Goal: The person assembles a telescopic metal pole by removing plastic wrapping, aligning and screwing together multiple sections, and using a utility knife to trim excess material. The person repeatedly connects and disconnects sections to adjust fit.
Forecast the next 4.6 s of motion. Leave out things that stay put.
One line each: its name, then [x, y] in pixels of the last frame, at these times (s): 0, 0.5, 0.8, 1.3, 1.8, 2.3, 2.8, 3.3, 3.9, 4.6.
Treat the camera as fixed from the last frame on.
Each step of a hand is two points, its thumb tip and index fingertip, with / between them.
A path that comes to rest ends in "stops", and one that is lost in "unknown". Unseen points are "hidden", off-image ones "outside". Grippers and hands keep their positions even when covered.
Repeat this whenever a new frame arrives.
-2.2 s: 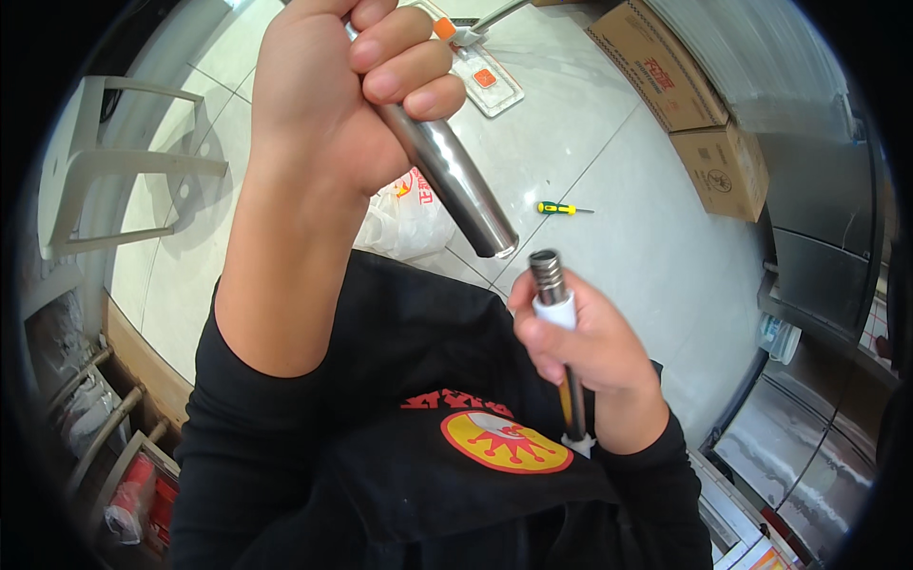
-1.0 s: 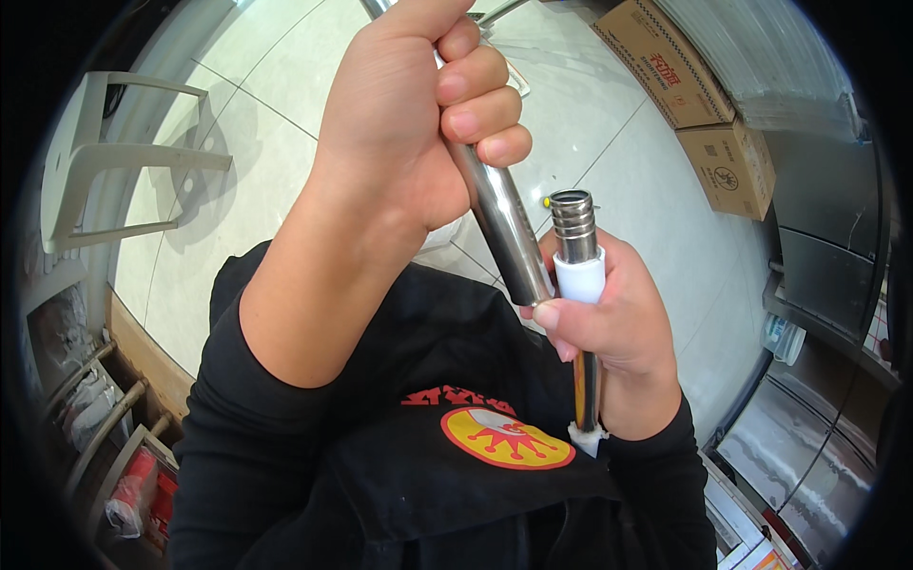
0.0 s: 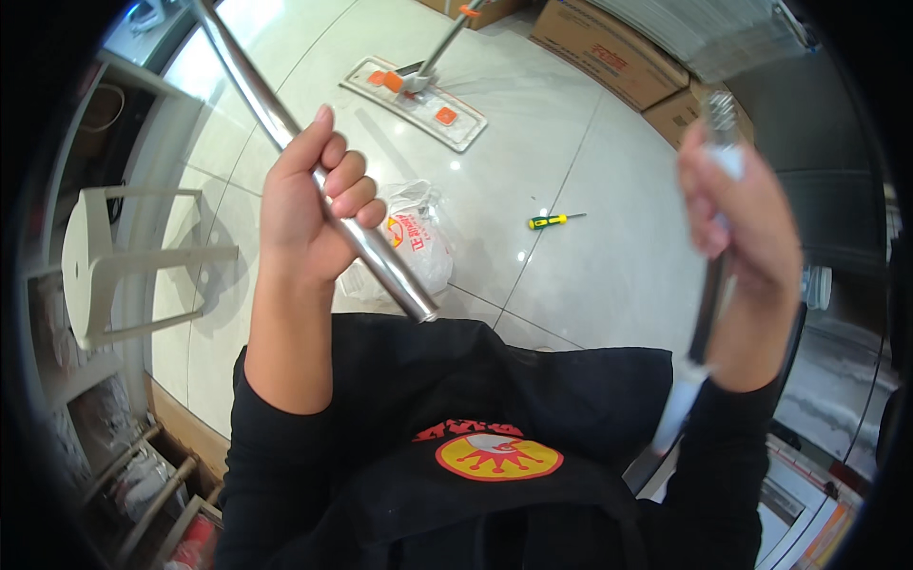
plain steel tube: [302, 154] [393, 146] [372, 145] [249, 185] [62, 346] hidden hidden hidden hidden hidden
steel pole section with white grip and sleeve: [706, 316] [526, 163] [464, 208] [367, 228] [133, 270] hidden hidden hidden hidden hidden
left hand: [325, 107]/[323, 156] [441, 165]/[468, 207] [458, 215]/[472, 232] [369, 188]/[379, 209] [116, 111]/[204, 123] unknown
right hand: [681, 144]/[676, 158] [613, 49]/[605, 64] [526, 106]/[500, 118] [523, 207]/[529, 220] [460, 11]/[346, 63] unknown

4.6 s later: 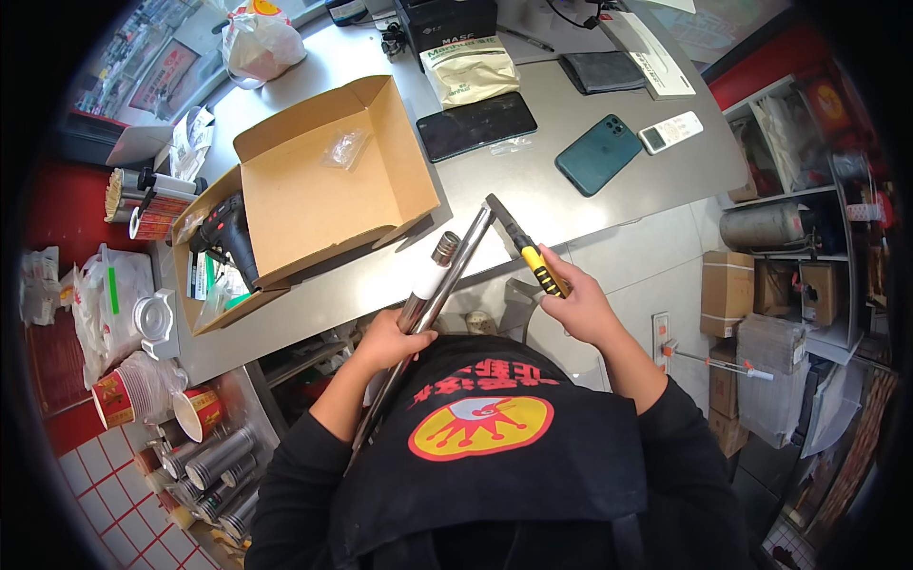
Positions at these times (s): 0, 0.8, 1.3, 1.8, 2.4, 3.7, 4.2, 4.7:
plain steel tube: [417, 335] [410, 334] [408, 333] [410, 334] [408, 334] [402, 340] [425, 368] [654, 421]
steel pole section with white grip and sleeve: [402, 328] [398, 329] [398, 326] [400, 327] [397, 327] [375, 342] [395, 350] [393, 393]
yellow-handled pliers: [528, 249] [544, 239] [516, 251] [523, 245] [520, 251] [509, 222] stops
left hand: [434, 337]/[425, 332] [432, 336]/[420, 331] [432, 336]/[420, 331] [431, 336]/[420, 331] [428, 337]/[418, 330] [410, 372]/[408, 358] [438, 377]/[435, 360] [433, 410]/[410, 384]
right hand: [548, 297]/[543, 244] [541, 297]/[549, 241] [534, 300]/[538, 240] [537, 290]/[541, 235] [539, 296]/[534, 246] [548, 252]/[533, 207] [466, 315]/[419, 278] [619, 447]/[628, 381]

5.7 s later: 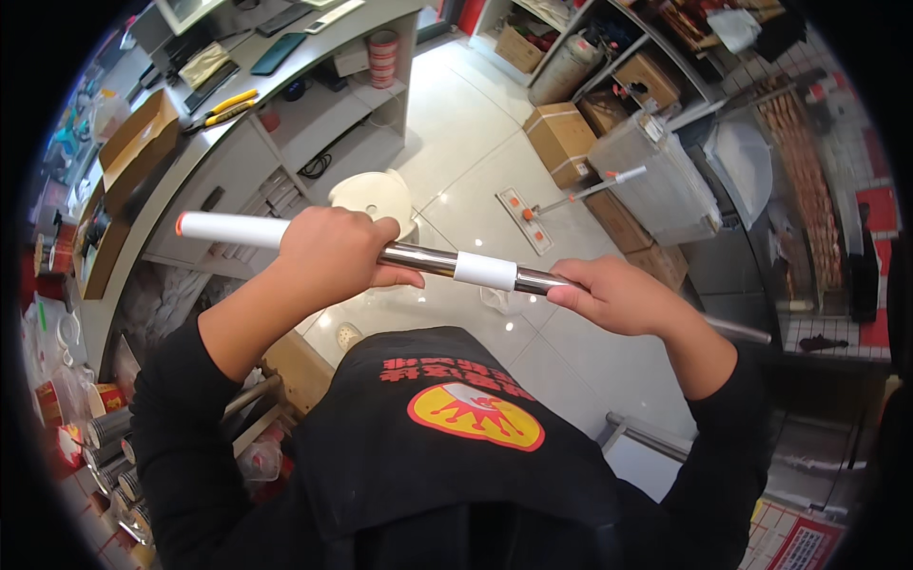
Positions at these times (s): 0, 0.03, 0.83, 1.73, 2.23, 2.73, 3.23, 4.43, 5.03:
plain steel tube: [649, 304] [658, 318] [724, 371] [734, 375] [731, 382] [731, 388] [728, 389] [726, 372] [709, 372]
steel pole section with white grip and sleeve: [342, 245] [359, 244] [553, 281] [580, 254] [590, 240] [617, 279] [610, 281] [570, 254] [569, 209]
left hand: [415, 288]/[366, 251] [431, 288]/[384, 251] [614, 336]/[604, 308] [623, 319]/[616, 300] [626, 316]/[642, 285] [647, 323]/[658, 316] [639, 310]/[654, 311] [610, 321]/[599, 302] [610, 283]/[604, 271]
right hand: [544, 301]/[550, 294] [560, 307]/[566, 310] [663, 357]/[662, 324] [675, 359]/[681, 320] [679, 359]/[681, 321] [684, 375]/[684, 341] [681, 380]/[684, 341] [668, 360]/[674, 323] [655, 339]/[658, 310]

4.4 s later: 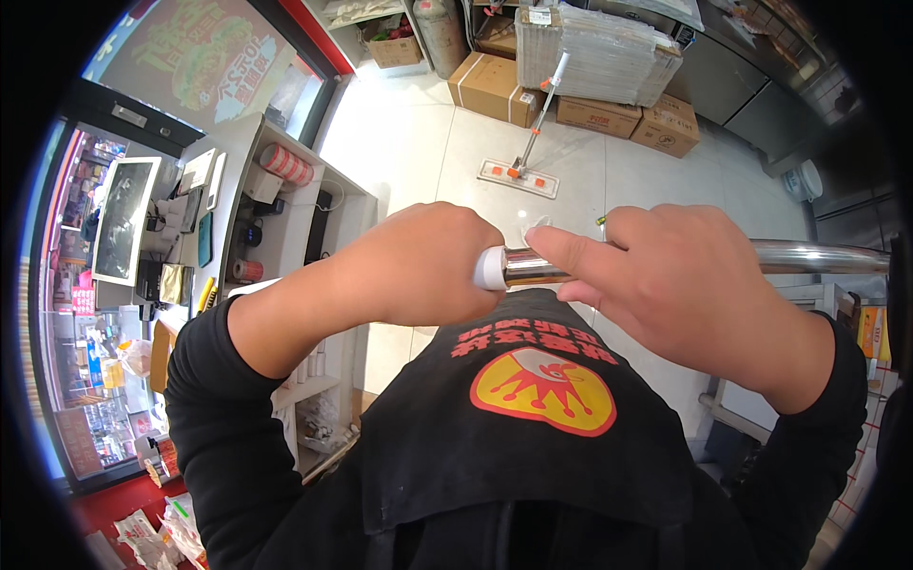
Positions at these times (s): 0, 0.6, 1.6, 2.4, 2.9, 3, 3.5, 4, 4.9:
plain steel tube: [706, 256] [690, 265] [690, 263] [693, 238] [687, 237] [690, 236] [664, 240] [586, 177] [251, 429]
steel pole section with white grip and sleeve: [378, 279] [347, 244] [333, 221] [366, 272] [347, 293] [345, 294] [297, 307] [328, 265] [244, 436]
left hand: [484, 300]/[470, 284] [465, 257]/[456, 247] [455, 234]/[441, 225] [470, 295]/[446, 274] [517, 298]/[485, 273] [518, 297]/[480, 271] [492, 300]/[450, 267] [382, 249]/[356, 248] [256, 425]/[256, 425]
right hand: [591, 298]/[559, 249] [560, 280]/[547, 239] [548, 270]/[542, 230] [583, 278]/[544, 231] [589, 285]/[552, 232] [595, 282]/[555, 229] [589, 270]/[559, 216] [555, 197]/[545, 156] [228, 330]/[230, 323]

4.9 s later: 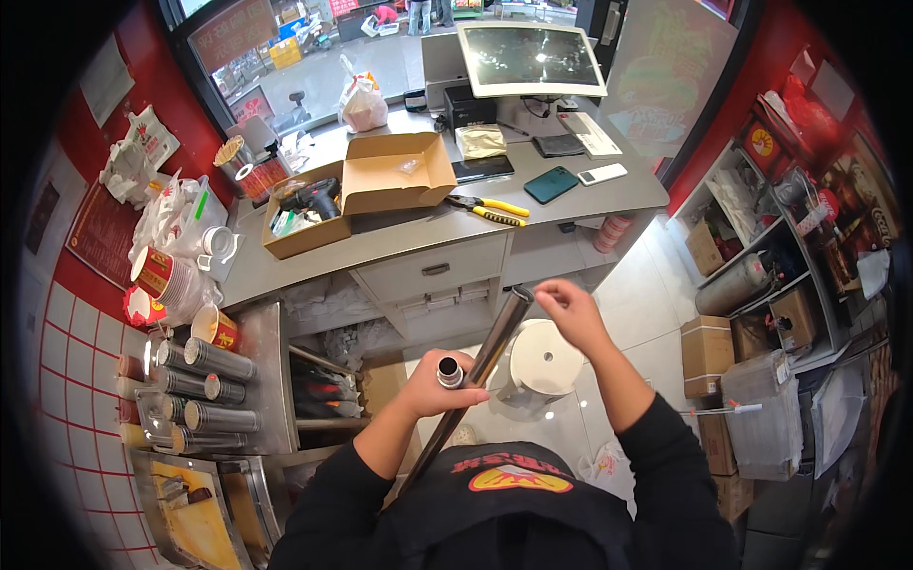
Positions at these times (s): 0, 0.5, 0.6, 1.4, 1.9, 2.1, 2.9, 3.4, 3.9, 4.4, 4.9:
plain steel tube: [468, 388] [424, 357] [434, 351] [459, 357] [464, 383] [465, 389] [484, 412] [474, 410] [478, 402] [448, 399] [407, 383]
steel pole section with white grip and sleeve: [448, 376] [397, 368] [407, 366] [430, 363] [434, 391] [434, 397] [451, 414] [443, 411] [452, 416] [421, 398] [385, 375]
yellow-handled pliers: [489, 209] [478, 209] [481, 210] [580, 289] [583, 296] [585, 298] [593, 312] [591, 312] [597, 304] [571, 268] [459, 217]
left hand: [486, 399]/[475, 392] [434, 385]/[428, 377] [445, 381]/[441, 371] [473, 382]/[463, 369] [473, 411]/[462, 391] [475, 418]/[464, 398] [487, 449]/[488, 428] [479, 448]/[477, 430] [491, 433]/[479, 416] [464, 426]/[461, 405] [423, 370]/[414, 360]
right hand: [539, 299]/[539, 293] [489, 225]/[500, 214] [492, 225]/[501, 215] [608, 339]/[571, 317] [629, 313]/[586, 311] [630, 309]/[589, 310] [626, 320]/[593, 331] [632, 319]/[594, 324] [644, 308]/[606, 313] [597, 297]/[575, 292] [477, 231]/[480, 217]

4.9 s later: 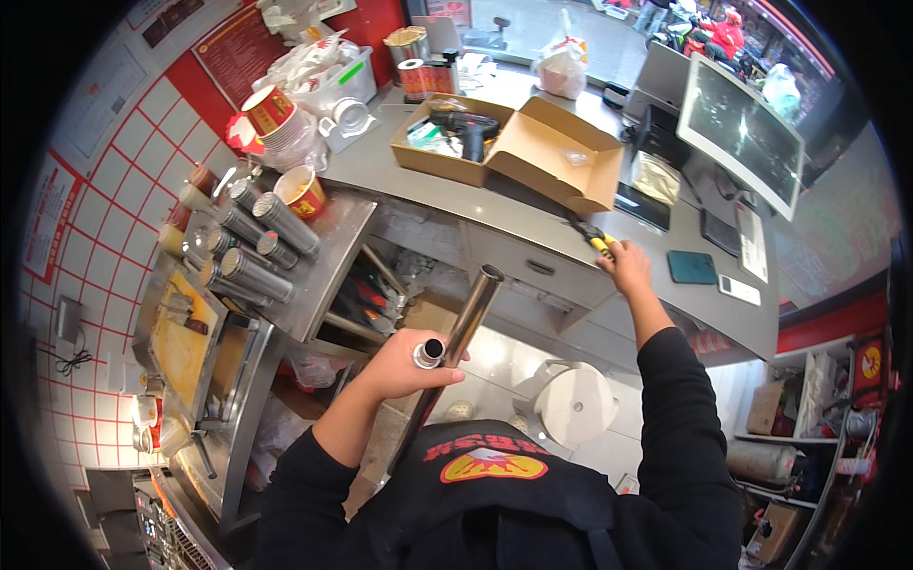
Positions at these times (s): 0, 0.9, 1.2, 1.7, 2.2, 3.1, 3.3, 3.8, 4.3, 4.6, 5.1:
plain steel tube: [439, 378] [650, 385] [710, 442] [744, 478] [736, 482] [661, 491] [647, 514] [630, 512] [629, 493] [614, 506] [643, 484]
steel pole section with white grip and sleeve: [425, 356] [503, 316] [494, 361] [491, 361] [502, 346] [517, 278] [538, 261] [583, 234] [554, 227] [595, 225] [666, 195]
yellow-handled pliers: [593, 238] [612, 236] stops
left hand: [461, 377]/[461, 360] [554, 339]/[543, 314] [587, 413]/[574, 361] [602, 454]/[582, 400] [601, 421]/[598, 400] [589, 366]/[587, 367] [594, 360]/[592, 364] [603, 334]/[606, 340] [583, 313]/[580, 313] [618, 315]/[610, 316] [653, 138]/[658, 153]
right hand: [601, 262]/[612, 250] [639, 395]/[657, 363] [695, 453]/[713, 421] [727, 489]/[742, 453] [717, 494]/[734, 455] [653, 497]/[642, 479] [641, 506]/[619, 512] [623, 503]/[609, 513] [611, 491]/[617, 475] [610, 509]/[589, 513] [636, 489]/[623, 480]

